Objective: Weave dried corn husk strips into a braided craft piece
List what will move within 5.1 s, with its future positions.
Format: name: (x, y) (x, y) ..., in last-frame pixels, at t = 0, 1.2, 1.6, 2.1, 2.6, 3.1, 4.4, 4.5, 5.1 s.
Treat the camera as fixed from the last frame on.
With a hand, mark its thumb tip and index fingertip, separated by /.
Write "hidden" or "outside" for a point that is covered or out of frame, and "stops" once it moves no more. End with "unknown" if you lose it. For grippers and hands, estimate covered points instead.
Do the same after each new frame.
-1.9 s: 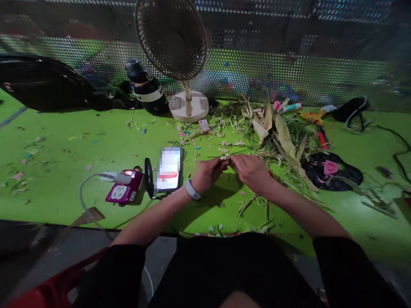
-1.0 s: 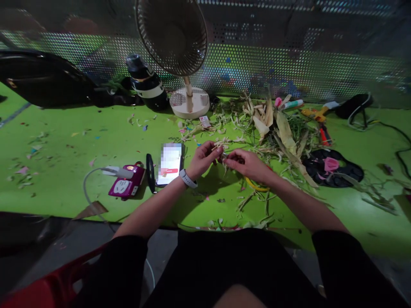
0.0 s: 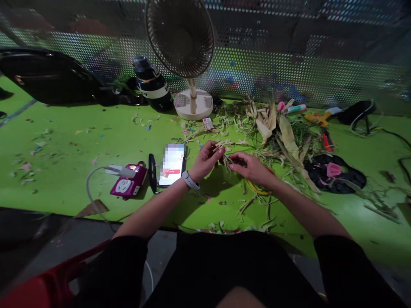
small braided corn husk piece: (225, 157) (220, 153) (221, 153) (221, 154) (224, 158) (228, 161) (229, 154) (232, 153) (232, 149)
left hand: (226, 150)/(221, 151) (218, 143)/(214, 145) (220, 144)/(215, 146) (219, 144)/(214, 146) (224, 150)/(220, 150) (227, 153)/(224, 153) (232, 157)/(231, 155) stops
right hand: (228, 166)/(226, 162) (230, 166)/(227, 167) (231, 168)/(231, 166) (230, 165)/(231, 158) (231, 169)/(231, 177) (231, 198)/(226, 186) (232, 156)/(230, 152) (235, 151)/(233, 148) (237, 150)/(233, 148)

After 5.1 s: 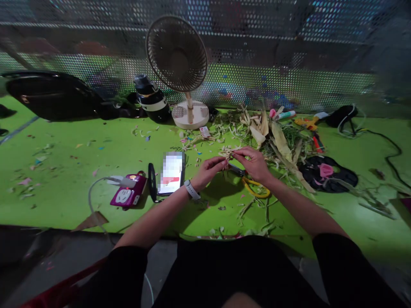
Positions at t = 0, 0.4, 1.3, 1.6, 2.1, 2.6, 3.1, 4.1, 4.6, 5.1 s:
small braided corn husk piece: (228, 155) (225, 156) (236, 131) (233, 127) (227, 126) hidden hidden hidden hidden hidden
long dried corn husk bunch: (282, 145) (282, 145) (282, 145) (282, 145) (282, 145) (282, 145) (282, 145) (309, 132) (302, 131) (295, 131)
left hand: (227, 162)/(228, 160) (222, 161)/(221, 160) (234, 182)/(233, 181) (236, 189)/(237, 185) (235, 188)/(235, 187) (238, 189)/(237, 187) (239, 188)/(237, 186) (240, 186)/(237, 185) (244, 161)/(241, 160) (253, 128)/(250, 130)
right hand: (233, 155)/(229, 154) (230, 161)/(225, 160) (241, 134)/(237, 135) (238, 129)/(235, 131) (234, 129)/(233, 129) (249, 151)/(246, 151) (289, 132)/(284, 132) (325, 121)/(327, 120) unknown

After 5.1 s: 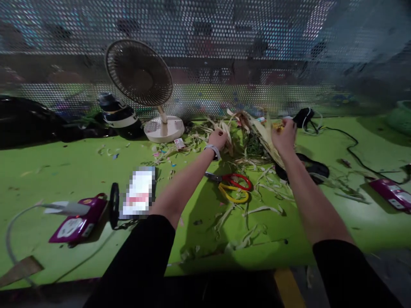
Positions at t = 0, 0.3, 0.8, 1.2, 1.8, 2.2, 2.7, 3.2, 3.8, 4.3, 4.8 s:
pale fanned corn husk bunch: (223, 133) (220, 131) (217, 136) (215, 137) (228, 141) (228, 138) (211, 146) (218, 144) (220, 138) (217, 138) (219, 143)
left hand: (226, 135)/(223, 137) (220, 135)/(218, 135) (204, 139)/(215, 143) (221, 148)/(219, 147) (207, 139)/(207, 141) (198, 132)/(191, 127) (220, 144)/(217, 140) (215, 142)/(213, 141) (231, 152)/(227, 152) (204, 135)/(205, 137) (215, 146)/(216, 143)
right hand: (274, 127)/(280, 120) (244, 133)/(245, 136) (221, 149)/(225, 146) (220, 153)/(224, 151) (238, 138)/(236, 144) (236, 138)/(244, 151) (226, 146)/(225, 156) (230, 146)/(228, 148) (231, 148)/(238, 154) (243, 132)/(247, 139) (225, 148)/(224, 150)

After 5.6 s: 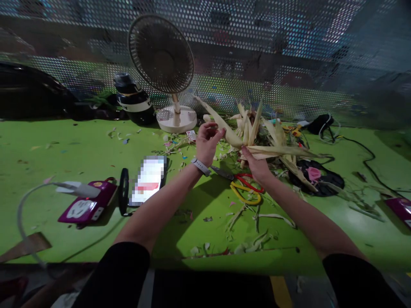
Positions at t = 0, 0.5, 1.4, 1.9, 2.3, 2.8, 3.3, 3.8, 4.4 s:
pale fanned corn husk bunch: (247, 139) (248, 138) (246, 140) (250, 142) (246, 143) (239, 145) stops
single broad corn husk leaf: hidden hidden hidden (274, 195) (247, 144) (231, 149) (224, 155) (224, 160) (216, 171)
left hand: (225, 129)/(215, 126) (235, 136)/(232, 135) (246, 158)/(241, 167) (262, 202)/(262, 207) (257, 148)/(257, 148) (235, 155)/(230, 157) (227, 160)/(216, 159) (225, 162)/(221, 155) (209, 140)/(207, 138)
right hand: (242, 147)/(244, 148) (247, 147)/(248, 146) (239, 147)/(237, 155) (247, 138)/(246, 141) unknown

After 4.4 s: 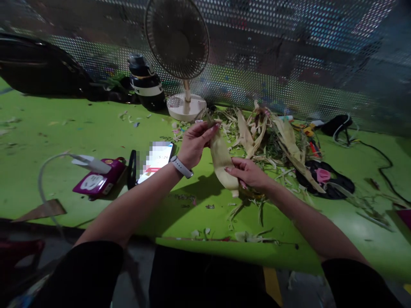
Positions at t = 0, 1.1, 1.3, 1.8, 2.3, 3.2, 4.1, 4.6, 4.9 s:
pale fanned corn husk bunch: (248, 137) (248, 137) (248, 137) (248, 137) (248, 137) (263, 122) (261, 132) (257, 133) (254, 133)
single broad corn husk leaf: (222, 160) (241, 139) (243, 137) (241, 139) (220, 148) hidden hidden hidden hidden
left hand: (219, 128)/(216, 126) (237, 157)/(228, 158) (242, 167)/(237, 160) (239, 171)/(235, 169) (219, 149)/(216, 151) (252, 130)/(247, 128) (247, 132)/(235, 130) (246, 133)/(232, 132) (242, 132)/(232, 131)
right hand: (223, 171)/(218, 170) (238, 149)/(243, 154) (240, 149)/(244, 153) (240, 150)/(244, 154) (251, 141)/(253, 141) (255, 143)/(260, 140) (247, 151)/(244, 152) stops

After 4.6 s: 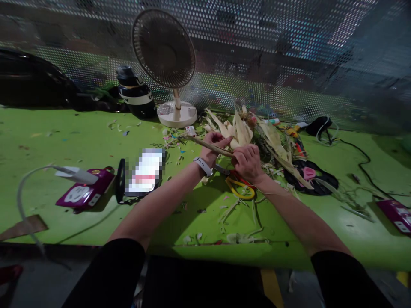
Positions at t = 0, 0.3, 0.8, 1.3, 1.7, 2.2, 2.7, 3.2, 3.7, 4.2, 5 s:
left hand: (233, 137)/(221, 137) (231, 136)/(221, 136) (231, 136)/(223, 141) (230, 137)/(223, 143) (232, 141)/(224, 140) (236, 142)/(223, 143) (234, 142)/(225, 138) (234, 142)/(227, 143) (240, 153)/(239, 144) (235, 152)/(231, 144) (235, 157)/(235, 153)
right hand: (235, 155)/(231, 157) (235, 156)/(231, 157) (235, 157)/(231, 158) (235, 157)/(230, 160) (234, 158)/(229, 160) (233, 158)/(229, 160) (234, 152)/(239, 150) (241, 151)/(246, 146) (243, 150)/(244, 148) (241, 146)/(251, 132) (241, 149)/(242, 152)

